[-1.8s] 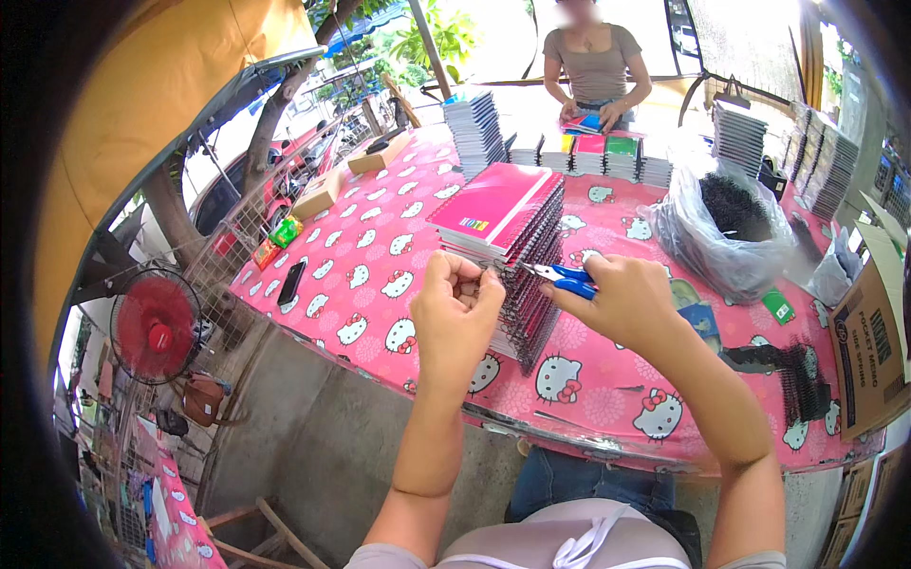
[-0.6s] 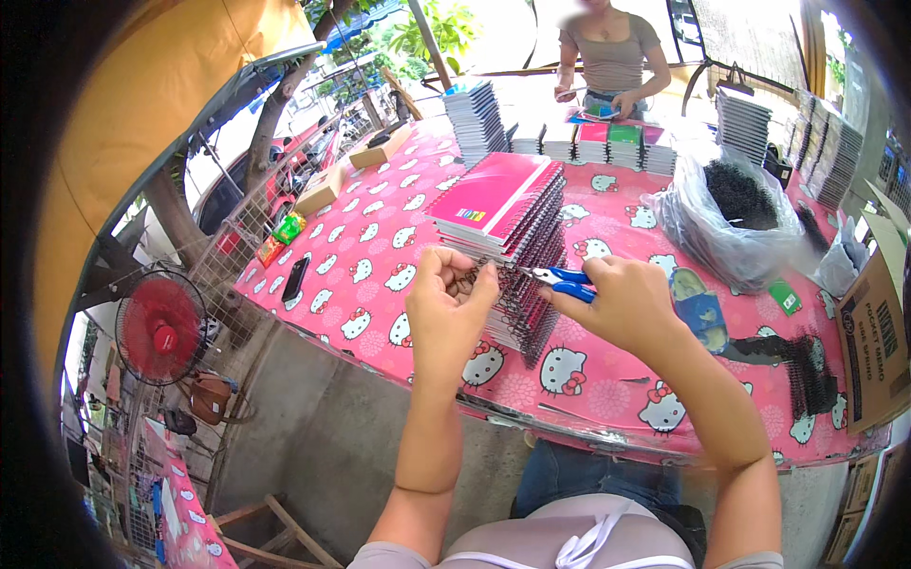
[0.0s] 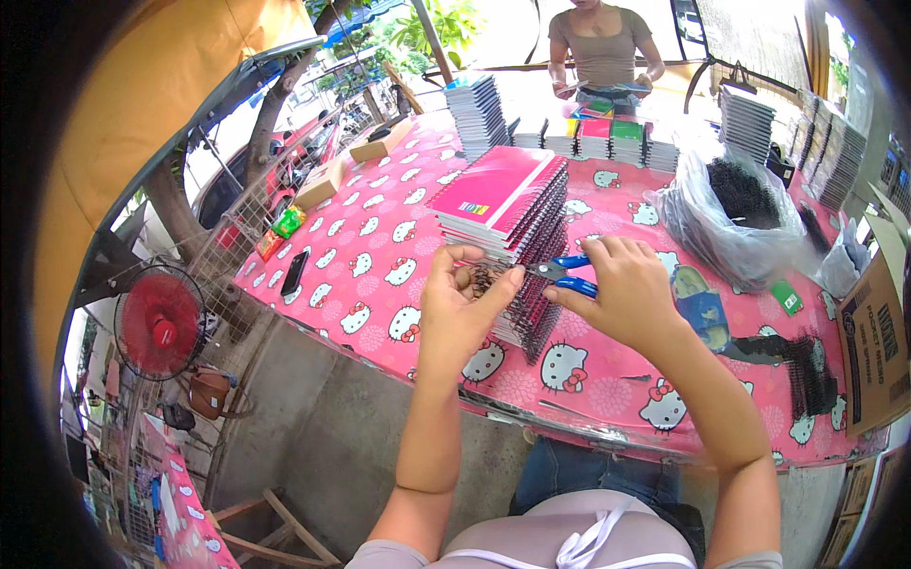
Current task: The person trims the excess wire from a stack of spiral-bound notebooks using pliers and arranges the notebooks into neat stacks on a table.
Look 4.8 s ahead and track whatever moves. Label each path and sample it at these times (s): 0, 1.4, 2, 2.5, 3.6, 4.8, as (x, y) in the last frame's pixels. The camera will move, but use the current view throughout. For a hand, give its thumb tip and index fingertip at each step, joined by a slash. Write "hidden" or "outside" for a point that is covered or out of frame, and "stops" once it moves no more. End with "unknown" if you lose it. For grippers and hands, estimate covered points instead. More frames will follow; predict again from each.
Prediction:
blue-handled cutting pliers: (562, 273) (548, 300) (567, 310) (563, 314) (556, 320) (571, 329)
bunch of black wire clippings: (477, 280) (475, 301) (475, 310) (487, 319) (490, 323) (489, 336)
left hand: (508, 273)/(485, 260) (508, 293)/(483, 280) (509, 303)/(483, 291) (517, 314)/(486, 298) (521, 317)/(493, 302) (523, 332)/(500, 324)
right hand: (547, 287)/(591, 265) (540, 320)/(580, 303) (554, 325)/(589, 306) (554, 328)/(591, 309) (546, 335)/(586, 319) (559, 341)/(592, 322)

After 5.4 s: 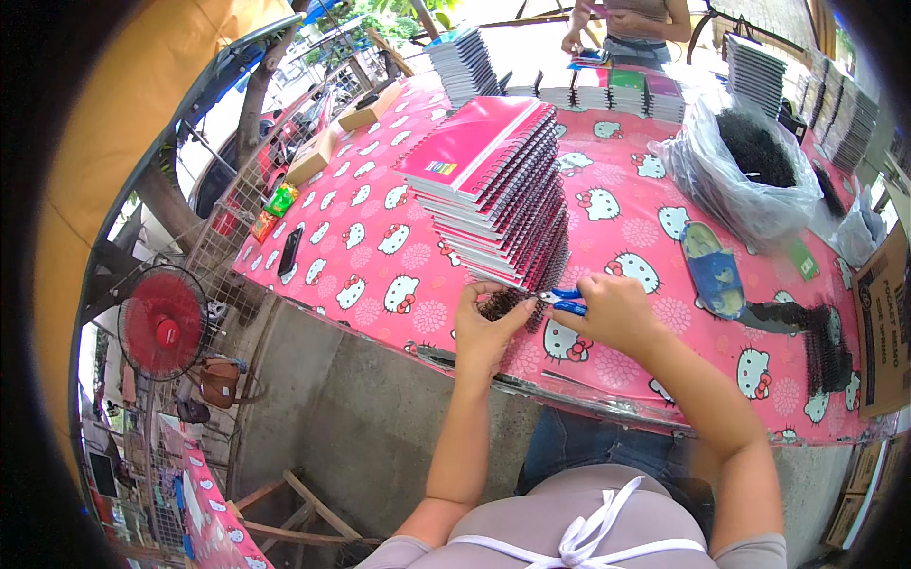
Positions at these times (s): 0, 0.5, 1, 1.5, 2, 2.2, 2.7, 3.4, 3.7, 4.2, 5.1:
blue-handled cutting pliers: (564, 300) (563, 305) (563, 310) (565, 316) (566, 321) (567, 308) (563, 316) (556, 315) (570, 312) (570, 313) (658, 271)
bunch of black wire clippings: (497, 303) (493, 306) (491, 309) (489, 313) (490, 315) (500, 317) (492, 318) (502, 322) (500, 322) (506, 325) hidden
left hand: (528, 301)/(498, 287) (524, 303)/(493, 289) (521, 302)/(490, 292) (519, 310)/(490, 297) (518, 311)/(491, 300) (527, 315)/(496, 302) (520, 316)/(491, 302) (528, 321)/(496, 305) (530, 319)/(495, 306) (533, 326)/(495, 308) (608, 277)/(606, 278)
right hand: (553, 314)/(590, 298) (553, 322)/(589, 306) (554, 325)/(587, 311) (558, 331)/(591, 316) (560, 335)/(593, 322) (562, 326)/(591, 301) (561, 331)/(592, 318) (558, 328)/(584, 308) (567, 322)/(594, 304) (569, 326)/(593, 300) (669, 250)/(633, 278)

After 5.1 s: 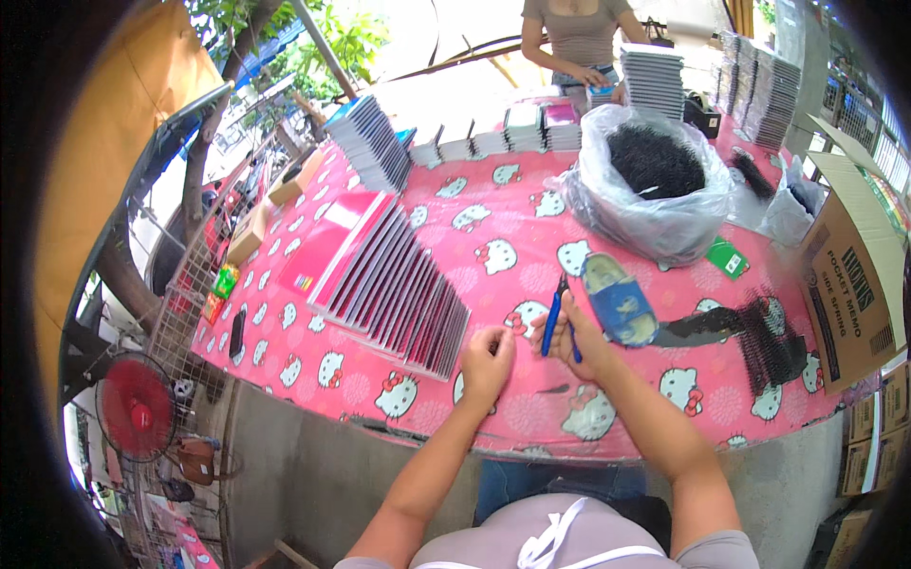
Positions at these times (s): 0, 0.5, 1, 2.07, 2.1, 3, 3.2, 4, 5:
blue-handled cutting pliers: (559, 313) (555, 316) (496, 327) (413, 317) (411, 318) (419, 341) (426, 329) (434, 337) (448, 341)
left hand: (510, 328)/(510, 329) (618, 118)/(581, 131) (366, 212)/(373, 163) (402, 273)/(378, 274) (402, 273)/(376, 273) (404, 271)/(377, 285) (403, 270)/(379, 286) (416, 279)/(389, 287) (378, 321)/(408, 307)
right hand: (567, 291)/(535, 324) (566, 288)/(527, 323) (493, 326)/(489, 325) (414, 342)/(416, 288) (412, 340)/(412, 287) (418, 332)/(421, 331) (416, 350)/(425, 302) (428, 325)/(437, 335) (441, 368)/(447, 320)

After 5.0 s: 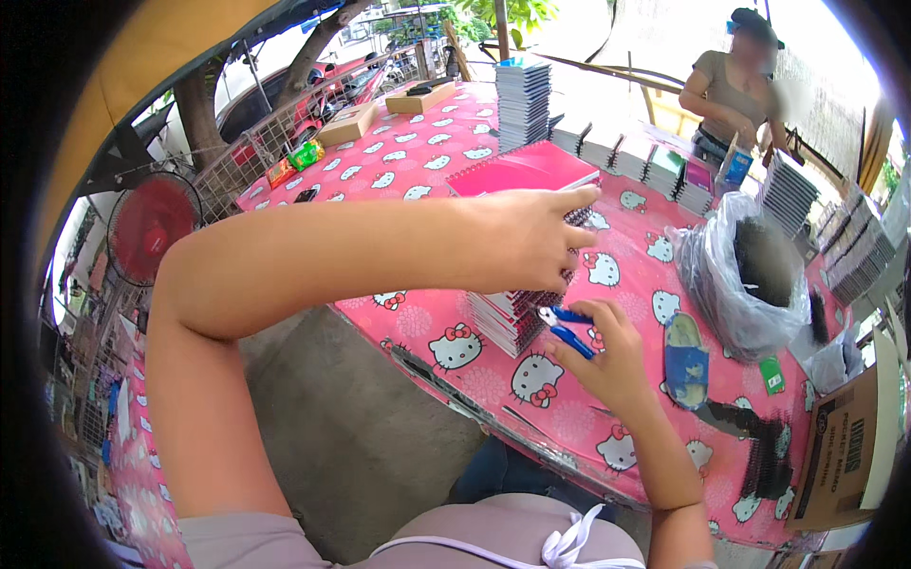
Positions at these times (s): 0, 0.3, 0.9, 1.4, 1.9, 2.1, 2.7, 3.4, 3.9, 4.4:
blue-handled cutting pliers: (564, 326) (551, 308) (555, 317) (554, 325) (542, 339) (543, 326) (544, 324) (542, 335) (539, 338) (562, 372)
left hand: (514, 275)/(545, 276) (504, 271)/(506, 270) (499, 270)/(506, 272) (505, 282)/(508, 284) (510, 291)/(507, 288) (507, 293)/(503, 290) (503, 296)/(500, 292) (501, 305)/(502, 300) (501, 311)/(501, 307) (506, 311)/(518, 305)
right hand: (545, 347)/(572, 306) (538, 329)/(568, 290) (540, 332)/(561, 304) (538, 336)/(555, 314) (539, 333)/(545, 326) (537, 343)/(559, 311) (540, 344)/(564, 313) (538, 348)/(556, 330) (536, 350)/(561, 326) (555, 397)/(577, 365)

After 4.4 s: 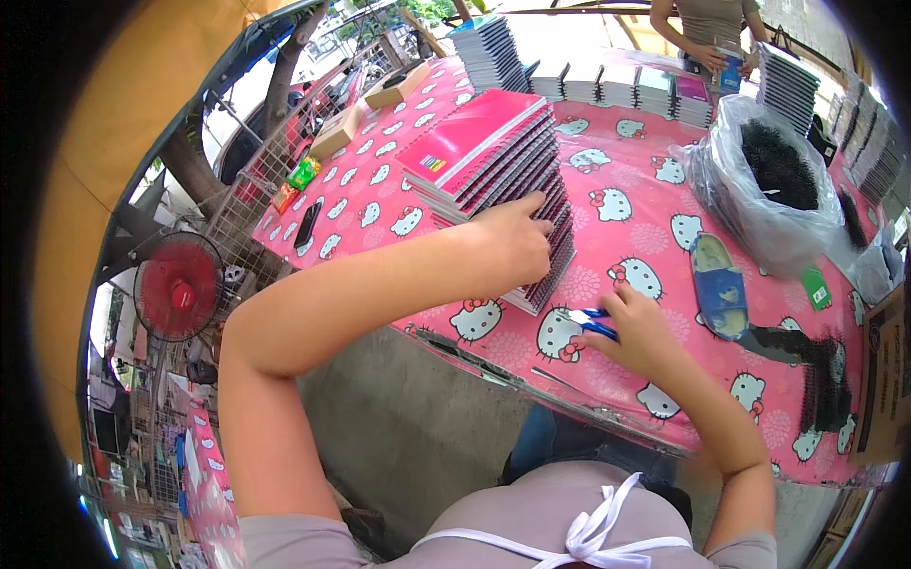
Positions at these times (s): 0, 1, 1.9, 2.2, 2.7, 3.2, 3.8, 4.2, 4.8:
blue-handled cutting pliers: (592, 321) (604, 346) (623, 356) (607, 319) (559, 308) (561, 311) (558, 295) stops
left hand: (510, 270)/(524, 261) (509, 357)/(541, 334) (515, 273)/(535, 268) (510, 270)/(526, 267) (512, 272)/(525, 268) stops
right hand: (586, 350)/(603, 311) (640, 536)/(625, 507) (622, 368)/(625, 321) (607, 337)/(610, 311) (552, 325)/(564, 297) (542, 300)/(554, 304) (544, 307)/(558, 286) (546, 309)/(563, 297) (553, 313)/(569, 283)

